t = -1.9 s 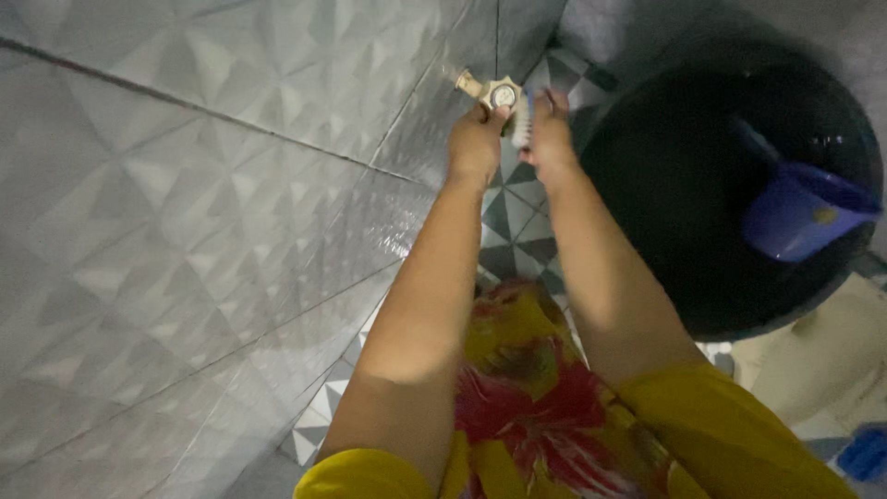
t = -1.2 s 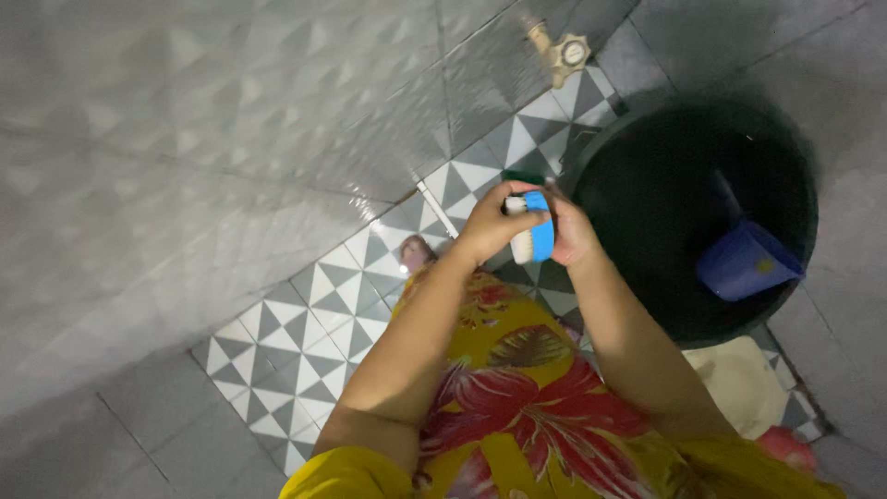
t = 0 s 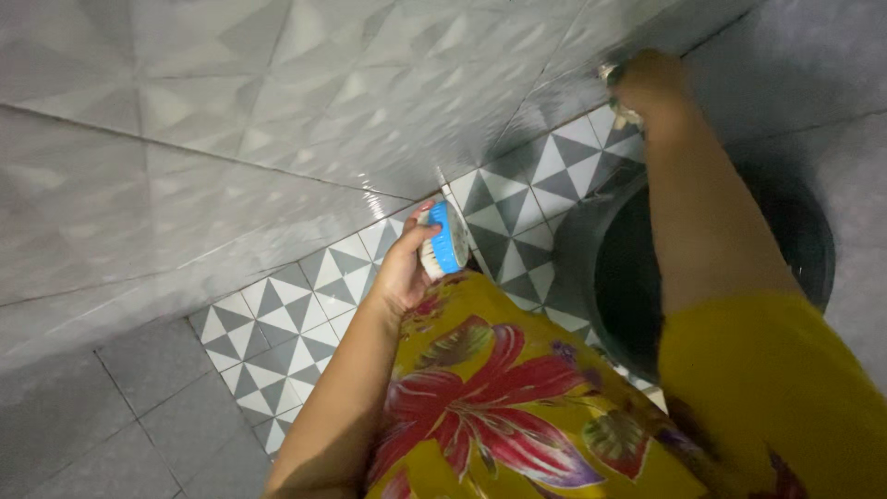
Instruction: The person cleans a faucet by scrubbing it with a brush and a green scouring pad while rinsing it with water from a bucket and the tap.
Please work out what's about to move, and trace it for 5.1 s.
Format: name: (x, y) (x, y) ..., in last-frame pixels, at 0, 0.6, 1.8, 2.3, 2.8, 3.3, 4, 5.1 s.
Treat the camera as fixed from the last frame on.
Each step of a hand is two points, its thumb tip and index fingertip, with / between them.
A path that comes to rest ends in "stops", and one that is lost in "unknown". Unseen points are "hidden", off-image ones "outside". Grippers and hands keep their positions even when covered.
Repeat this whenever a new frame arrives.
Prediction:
blue and white scrub brush: (443, 238) (433, 243) (443, 251) (438, 258) (473, 238) (499, 255) (492, 253) (494, 243)
green scouring pad: (614, 76) (609, 80) (587, 95) (599, 81) (596, 90) (599, 103) (589, 91) (540, 203)
left hand: (433, 232)/(434, 204) (427, 233)/(423, 205) (427, 239)/(437, 213) (429, 237)/(438, 236) (472, 216)/(461, 210) (499, 232)/(493, 228) (492, 231)/(485, 221) (483, 234)/(499, 225)
right hand: (615, 88)/(625, 88) (607, 93)/(621, 95) (587, 87)/(581, 71) (602, 74)/(603, 61) (597, 79)/(593, 65) (606, 89)/(598, 81) (598, 86)/(592, 77) (550, 199)/(551, 202)

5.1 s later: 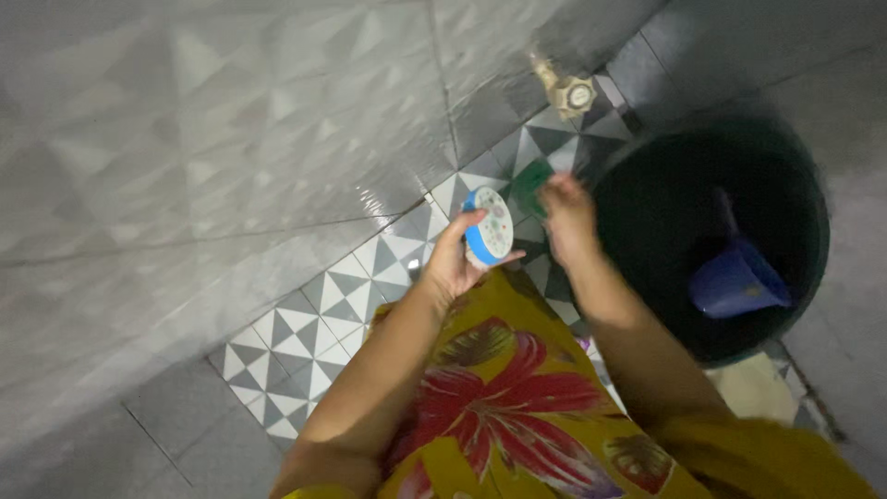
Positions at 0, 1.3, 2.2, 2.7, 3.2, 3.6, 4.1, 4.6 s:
blue and white scrub brush: (488, 226) (396, 360) (294, 79) (294, 200) outside (241, 290) (243, 217) (180, 221)
purple plastic water dipper: (735, 277) (654, 324) (677, 391) (518, 379) (333, 360) (551, 351) (331, 356) hidden
left hand: (476, 216)/(492, 209) (406, 358)/(387, 330) (304, 136)/(281, 52) (302, 222)/(269, 158) (14, 96)/outside (220, 273)/(237, 265) (221, 198)/(218, 197) unknown
right hand: (541, 182)/(543, 186) (636, 314)/(631, 316) (762, 334)/(694, 301) (533, 313)/(532, 311) (501, 274)/(507, 244) (561, 313)/(567, 297) (421, 287)/(428, 260) outside

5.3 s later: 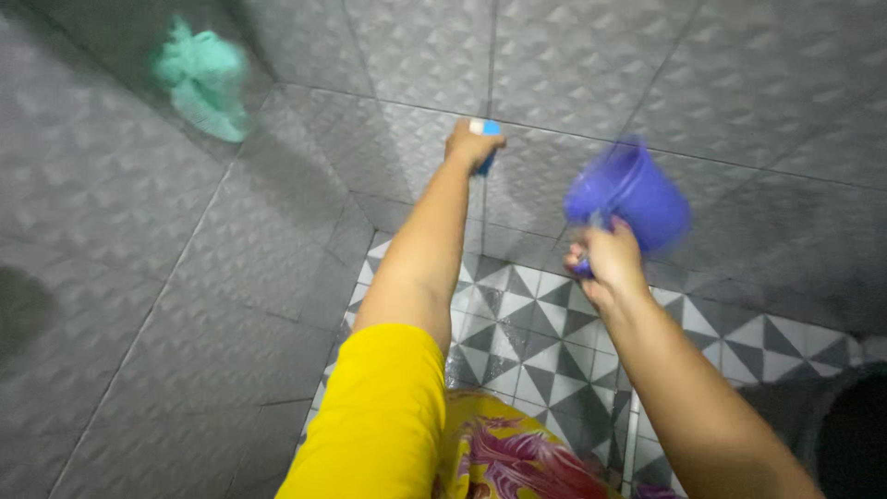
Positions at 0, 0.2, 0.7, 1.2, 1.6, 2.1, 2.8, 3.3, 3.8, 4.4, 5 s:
blue and white scrub brush: (485, 144) (507, 61) (586, 198) (652, 220) (642, 228) (666, 287) (540, 263) (552, 246) (682, 429) outside outside
green scouring pad: hidden hidden hidden hidden (662, 247) (674, 315) hidden hidden (712, 435) outside outside
purple plastic water dipper: (628, 201) (700, 47) (737, 407) outside outside (855, 417) stops
left hand: (502, 139)/(477, 127) (530, 69)/(498, 33) (605, 194)/(588, 180) (676, 216)/(660, 203) (649, 210)/(658, 218) (683, 280)/(681, 273) (546, 251)/(550, 243) (543, 234)/(566, 231) (702, 426)/(698, 418) outside outside
right hand: (584, 232)/(596, 216) (641, 137)/(678, 93) (747, 355)/(744, 352) outside outside (709, 265)/(666, 253) (653, 95)/(646, 133) (643, 111)/(658, 119) (708, 450)/(719, 433) outside outside

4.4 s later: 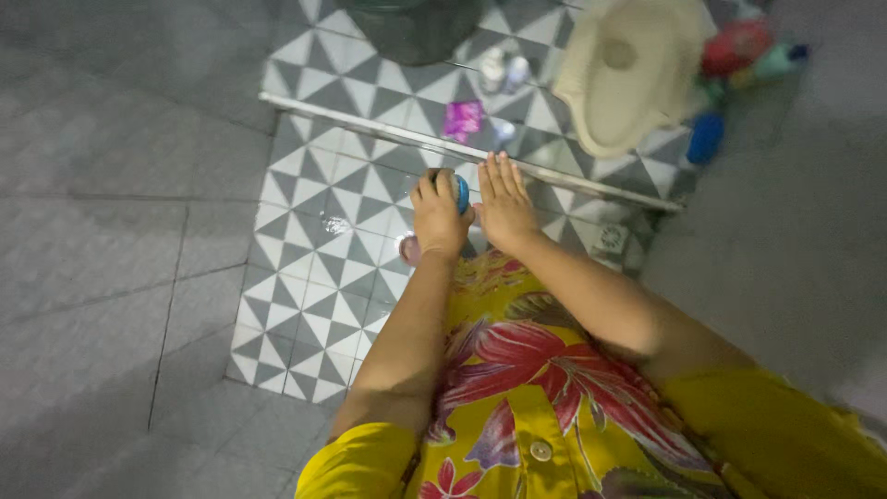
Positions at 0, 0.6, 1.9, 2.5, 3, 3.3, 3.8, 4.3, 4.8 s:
blue and white scrub brush: (456, 193) (498, 177) (685, 78) (671, 99) (634, 153) (594, 164) (551, 191) (554, 200) (559, 199)
green scouring pad: (434, 175) (485, 153) (664, 67) (657, 86) (612, 120) (583, 141) (548, 166) (545, 178) (547, 178)
mint green bottle with purple cap: (771, 64) (771, 64) (771, 64) (726, 81) (682, 125) (643, 141) (590, 191) (592, 201) (586, 196)
left hand: (473, 212)/(448, 170) (501, 197)/(499, 152) (683, 82)/(687, 64) (673, 117)/(676, 81) (634, 170)/(638, 139) (589, 177)/(607, 142) (549, 205)/(570, 175) (556, 214)/(568, 186) (563, 213)/(570, 184)
right hand: (476, 207)/(484, 163) (534, 203)/(562, 167) (713, 87)/(738, 61) (721, 97)/(734, 83) (671, 151)/(679, 137) (623, 165)/(636, 149) (564, 200)/(575, 183) (564, 205)/(588, 184) (565, 204)/(586, 180)

